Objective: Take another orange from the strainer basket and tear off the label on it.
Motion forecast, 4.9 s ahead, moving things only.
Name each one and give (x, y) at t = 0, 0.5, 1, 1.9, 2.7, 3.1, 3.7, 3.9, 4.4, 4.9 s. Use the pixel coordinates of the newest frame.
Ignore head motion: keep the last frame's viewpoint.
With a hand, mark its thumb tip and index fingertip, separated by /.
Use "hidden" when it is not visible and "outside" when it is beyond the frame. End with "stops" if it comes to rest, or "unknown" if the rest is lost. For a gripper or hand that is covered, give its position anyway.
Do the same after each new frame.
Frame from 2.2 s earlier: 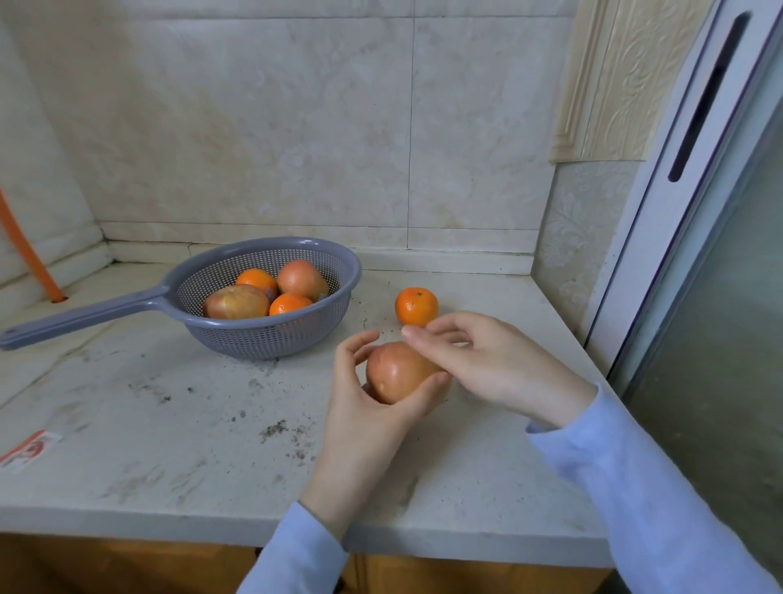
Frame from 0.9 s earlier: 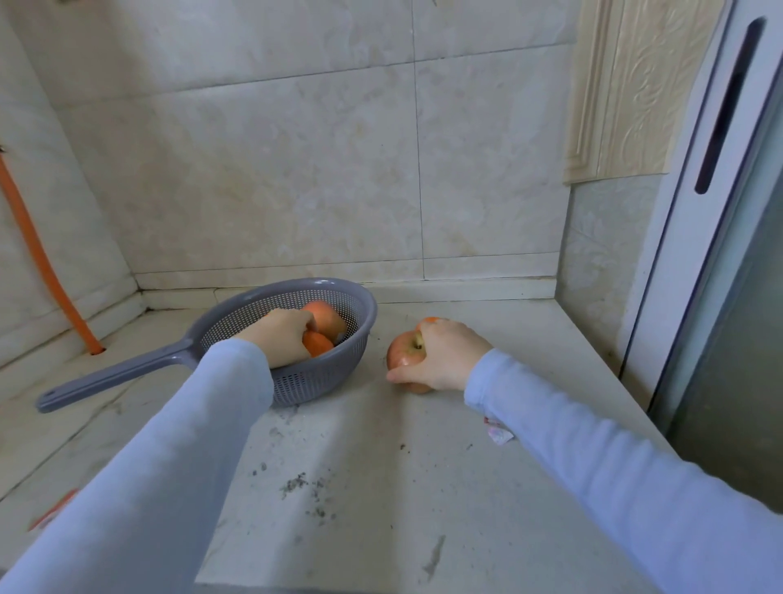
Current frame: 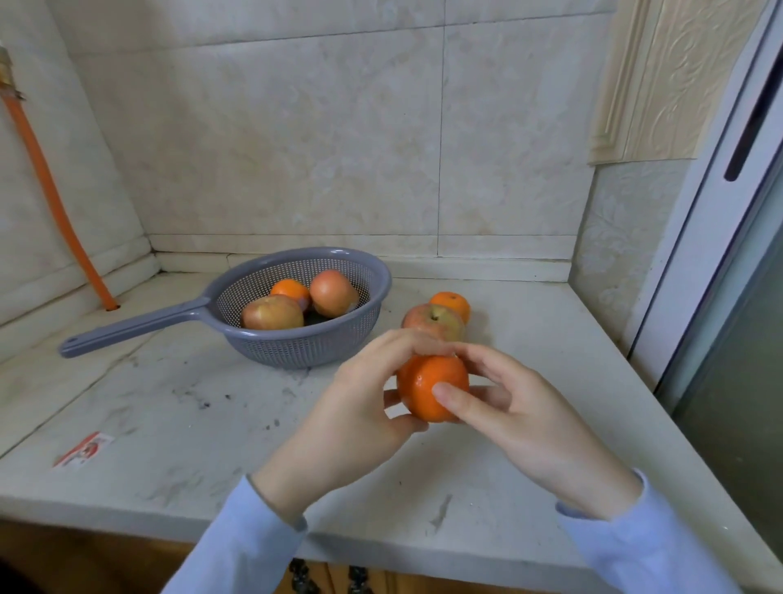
orange: (432, 386) (433, 404) (423, 419) stops
orange-and-white sticker label: hidden (443, 389) (441, 421) (447, 432) (445, 424) (444, 427) (446, 425) stops
left hand: (426, 424)/(457, 349) (467, 432)/(442, 370) (459, 454)/(442, 388) (457, 460)/(449, 393) (457, 455)/(443, 387) (457, 455)/(442, 387) (460, 458)/(442, 389) (464, 458)/(442, 387) (466, 462)/(446, 390) (460, 461)/(436, 380)
right hand: (436, 396)/(429, 345) (431, 412)/(438, 367) (453, 411)/(448, 396) (444, 429)/(455, 418) (464, 419)/(454, 400) (454, 420)/(454, 416) (463, 409)/(452, 408) (465, 408)/(453, 406) (467, 412)/(457, 411) (456, 402)/(465, 391)

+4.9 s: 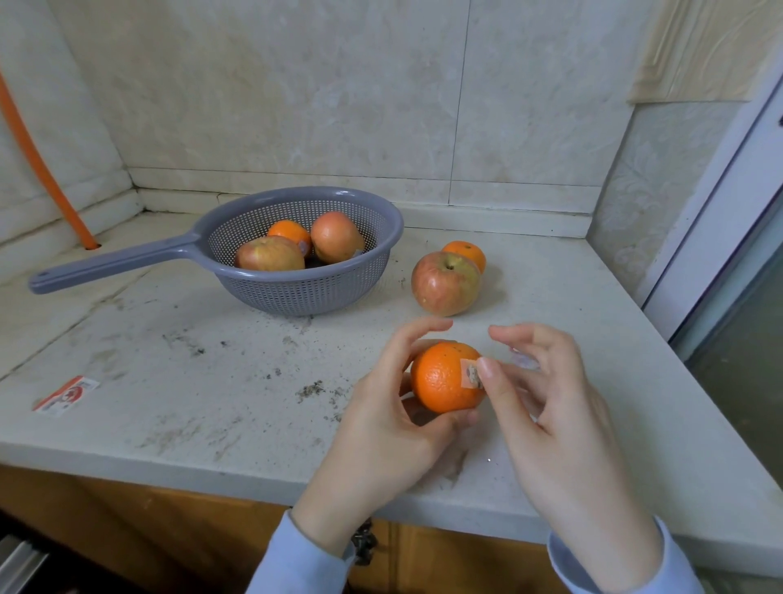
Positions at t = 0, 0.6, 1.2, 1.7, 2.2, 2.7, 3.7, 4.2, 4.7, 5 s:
orange: (448, 377) (452, 384) (454, 382) (452, 380) (446, 373) (449, 376) (442, 373) (431, 364) stops
orange-and-white sticker label: (470, 374) (478, 382) (481, 369) (476, 362) (470, 352) (474, 359) (485, 362) (537, 377) (530, 391) (530, 390)
left hand: (479, 417)/(458, 331) (480, 418)/(454, 349) (494, 419)/(458, 347) (503, 414)/(454, 344) (492, 407)/(441, 339) (490, 408)/(446, 343) (485, 404)/(438, 340) (474, 387)/(422, 335) stops
right hand: (484, 355)/(494, 344) (476, 371)/(474, 371) (490, 358)/(479, 358) (487, 356)/(481, 353) (482, 360)/(474, 350) (486, 359)/(476, 360) (501, 361)/(478, 356) (536, 367)/(535, 381) (527, 385)/(539, 405) (526, 378)/(537, 390)

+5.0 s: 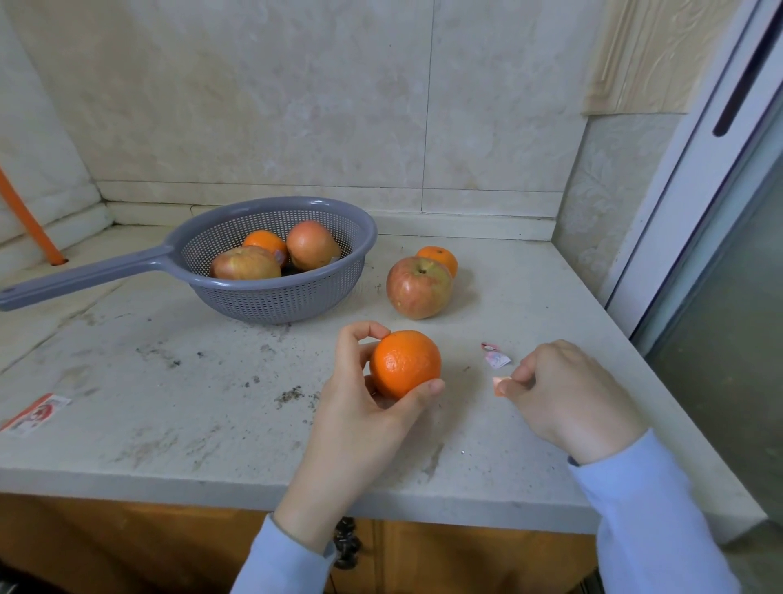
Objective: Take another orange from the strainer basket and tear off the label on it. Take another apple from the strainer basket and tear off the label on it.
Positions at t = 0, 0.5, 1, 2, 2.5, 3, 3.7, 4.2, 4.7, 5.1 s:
orange: (406, 364) (412, 362) (430, 238) (473, 285) stops
red-yellow apple: (312, 245) (312, 245) (312, 245) (323, 250) (383, 209) (426, 319) (417, 346) stops
pale blue-white sticker label: hidden hidden hidden hidden (374, 175) (435, 306) (443, 342) stops
left hand: (446, 380)/(395, 333) (448, 391)/(408, 330) (430, 271)/(408, 212) (331, 253)/(322, 224) (375, 171)/(373, 184) (437, 307)/(414, 292) (449, 358)/(420, 317) (452, 362)/(424, 320) stops
right hand: (497, 374)/(507, 384) (474, 315)/(485, 305) (415, 236)/(423, 240) (449, 300)/(471, 289) (449, 256)/(465, 216) (426, 362)/(446, 280) (460, 352)/(458, 326) (462, 355)/(460, 333) (464, 351)/(458, 339) (449, 353)/(457, 347)

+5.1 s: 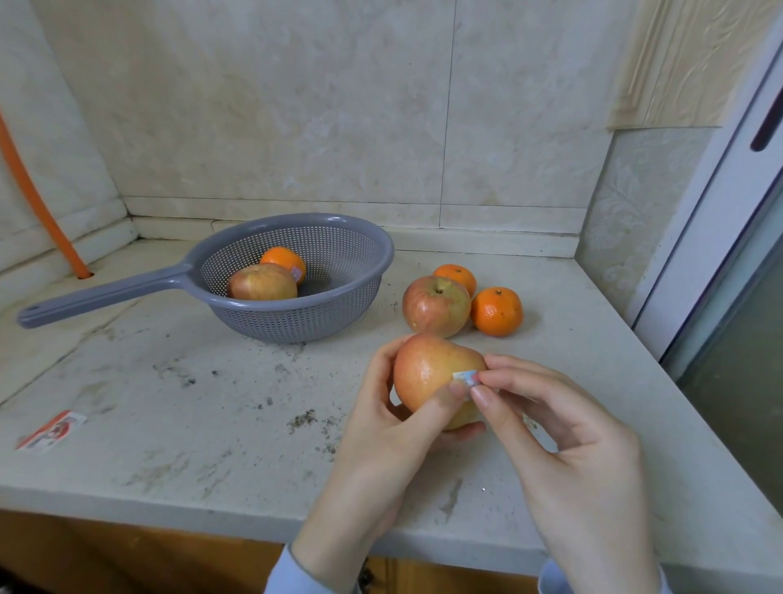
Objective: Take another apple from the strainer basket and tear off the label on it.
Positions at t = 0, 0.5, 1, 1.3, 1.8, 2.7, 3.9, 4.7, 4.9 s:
pale blue-white sticker label: (465, 378) (466, 378) (466, 379) (466, 380) (466, 378) (467, 379) (469, 380) (476, 391) (475, 388)
left hand: (475, 395)/(447, 343) (477, 396)/(447, 344) (476, 399)/(445, 344) (476, 402)/(445, 344) (477, 396)/(445, 345) (475, 399)/(445, 344) (478, 401)/(447, 345) (493, 401)/(449, 346) (489, 395)/(450, 348)
right hand: (471, 385)/(479, 379) (481, 390)/(480, 372) (474, 391)/(480, 377) (477, 394)/(480, 383) (478, 386)/(475, 375) (476, 389)/(477, 373) (480, 389)/(478, 375) (499, 376)/(482, 380) (499, 374)/(484, 379)

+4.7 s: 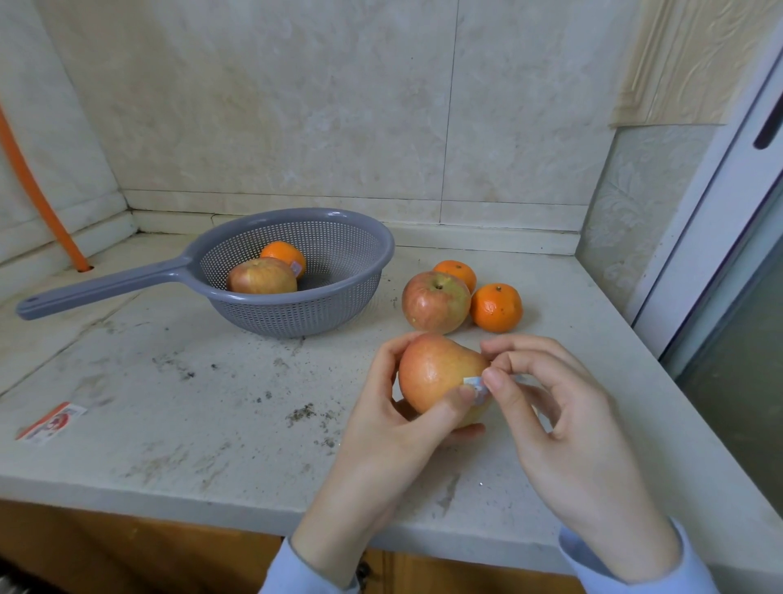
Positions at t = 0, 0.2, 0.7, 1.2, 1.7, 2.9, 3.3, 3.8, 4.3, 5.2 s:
pale blue-white sticker label: (475, 386) (473, 383) (466, 372) (470, 376) (474, 379) (485, 386) (486, 385) (480, 375) (476, 367) (472, 366)
left hand: (491, 396)/(448, 341) (488, 390)/(449, 343) (478, 381)/(445, 343) (475, 385)/(448, 344) (479, 389)/(449, 344) (489, 388)/(459, 345) (488, 391)/(460, 349) (466, 366)/(464, 357) (466, 369)/(444, 356) (457, 366)/(439, 351)
right hand: (498, 370)/(480, 375) (497, 369)/(483, 374) (488, 369)/(475, 352) (487, 368)/(476, 371) (501, 371)/(483, 372) (502, 371)/(489, 376) (505, 370)/(491, 375) (500, 363)/(494, 365) (492, 359)/(488, 354) (491, 365)/(475, 365)

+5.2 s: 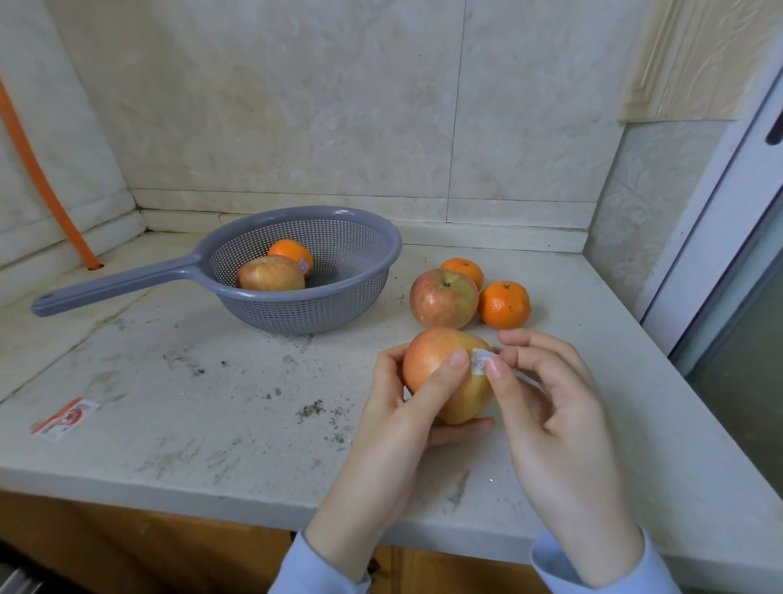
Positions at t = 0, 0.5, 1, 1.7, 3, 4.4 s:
pale blue-white sticker label: (483, 363) (487, 367) (489, 370) (489, 372) (560, 412) hidden
right hand: (502, 361)/(486, 361) (505, 368)/(492, 372) (507, 370)/(493, 376) (511, 375)/(495, 379) (555, 402)/(563, 424) (469, 427)/(470, 310)

